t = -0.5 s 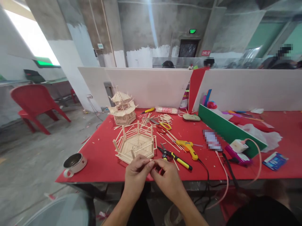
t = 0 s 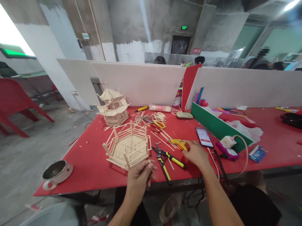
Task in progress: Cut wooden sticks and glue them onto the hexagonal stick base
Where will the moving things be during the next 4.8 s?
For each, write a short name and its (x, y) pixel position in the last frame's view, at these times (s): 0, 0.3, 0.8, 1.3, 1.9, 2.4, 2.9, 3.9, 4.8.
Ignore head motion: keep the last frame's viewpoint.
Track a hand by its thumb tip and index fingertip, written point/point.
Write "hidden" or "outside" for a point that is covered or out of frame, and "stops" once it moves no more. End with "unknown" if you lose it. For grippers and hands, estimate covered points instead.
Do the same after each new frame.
yellow hot glue gun: (182, 144) (181, 144) (182, 146) (154, 150) (151, 150) (151, 150) (151, 151) (150, 149) (153, 149)
thin wooden stick: (152, 169) (152, 168) (145, 168) (136, 174) (137, 172) (138, 172) stops
left hand: (153, 164)/(154, 163) (154, 166)/(154, 165) (149, 168)/(148, 167) (134, 170)/(135, 170) (134, 167)/(136, 167) (134, 167)/(136, 167) (135, 167)/(137, 167) (136, 168)/(137, 170) (136, 168)/(137, 171)
right hand: (183, 147)/(181, 144) (185, 146)/(184, 147) (182, 160)/(182, 155) (150, 160)/(158, 154) (151, 159)/(156, 154) (151, 159)/(156, 154) (152, 159)/(156, 153) (151, 157)/(155, 153) (154, 158)/(158, 153)

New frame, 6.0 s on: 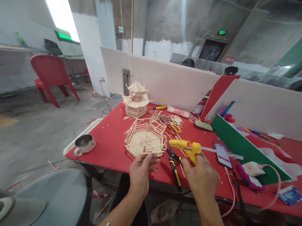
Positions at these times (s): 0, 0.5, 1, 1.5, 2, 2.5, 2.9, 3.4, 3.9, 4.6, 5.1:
yellow hot glue gun: (188, 147) (188, 147) (199, 148) (194, 148) stops
thin wooden stick: (152, 153) (154, 151) (156, 150) (159, 150) (162, 146) (154, 146) stops
left hand: (153, 154)/(153, 155) (154, 152)/(154, 154) (155, 153)/(154, 156) (159, 152)/(157, 158) (154, 157)/(153, 161) (147, 152)/(143, 145) stops
right hand: (188, 156)/(193, 155) (188, 157)/(193, 156) (197, 153)/(196, 156) (171, 156)/(166, 155) (165, 145)/(164, 150) (162, 143)/(161, 149) (162, 143)/(160, 149) (161, 142)/(160, 151) stops

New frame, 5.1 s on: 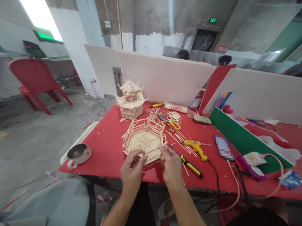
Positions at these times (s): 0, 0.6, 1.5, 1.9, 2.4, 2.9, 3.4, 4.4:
right hand: (161, 144)/(163, 155) (161, 143)/(163, 155) (160, 144)/(163, 155) (160, 144)/(163, 155) (160, 144)/(162, 154) (160, 145)/(162, 154) (163, 146)/(169, 146) (164, 144)/(165, 142)

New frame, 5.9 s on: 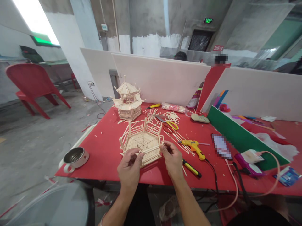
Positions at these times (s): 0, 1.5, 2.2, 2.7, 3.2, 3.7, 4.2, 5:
left hand: (142, 153)/(140, 151) (142, 154)/(140, 151) (138, 153)/(139, 151) (134, 154)/(137, 151) unknown
right hand: (161, 145)/(162, 143) (161, 145)/(162, 143) (161, 145)/(161, 143) (166, 146)/(166, 141) (178, 169)/(169, 168) (166, 184)/(167, 165) (161, 169)/(165, 151) (159, 169)/(162, 151)

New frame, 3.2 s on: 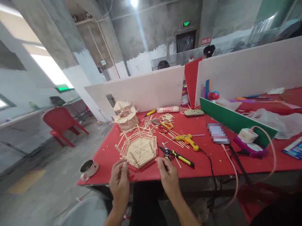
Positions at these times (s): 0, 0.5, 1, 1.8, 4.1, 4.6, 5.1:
right hand: (159, 160)/(155, 162) (156, 176)/(156, 160) (156, 166)/(158, 150) (154, 166)/(157, 150) (154, 163)/(154, 146) (159, 164)/(156, 154) (184, 151)/(182, 149)

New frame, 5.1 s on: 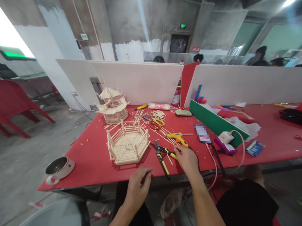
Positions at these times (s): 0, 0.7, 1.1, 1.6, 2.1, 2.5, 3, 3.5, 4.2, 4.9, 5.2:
thin wooden stick: hidden (169, 140) (156, 152) (159, 154) (155, 154) (155, 154) (156, 154) (140, 158) (119, 161) (116, 154) (116, 153)
left hand: (150, 173)/(153, 171) (156, 163)/(157, 162) (158, 153)/(160, 151) (158, 165)/(158, 162) (155, 163)/(154, 163) (155, 162)/(154, 162) (156, 162)/(154, 162) (131, 169)/(134, 163) (111, 166)/(115, 163) (104, 158)/(106, 157) (105, 156)/(106, 155)
right hand: (176, 149)/(174, 147) (178, 145)/(174, 146) (172, 171)/(171, 178) (163, 161)/(160, 160) (173, 159)/(168, 152) (175, 159)/(170, 150) (159, 166)/(167, 149) (161, 164)/(167, 150) (125, 157)/(124, 165) (123, 151)/(124, 161) (124, 151)/(124, 160)

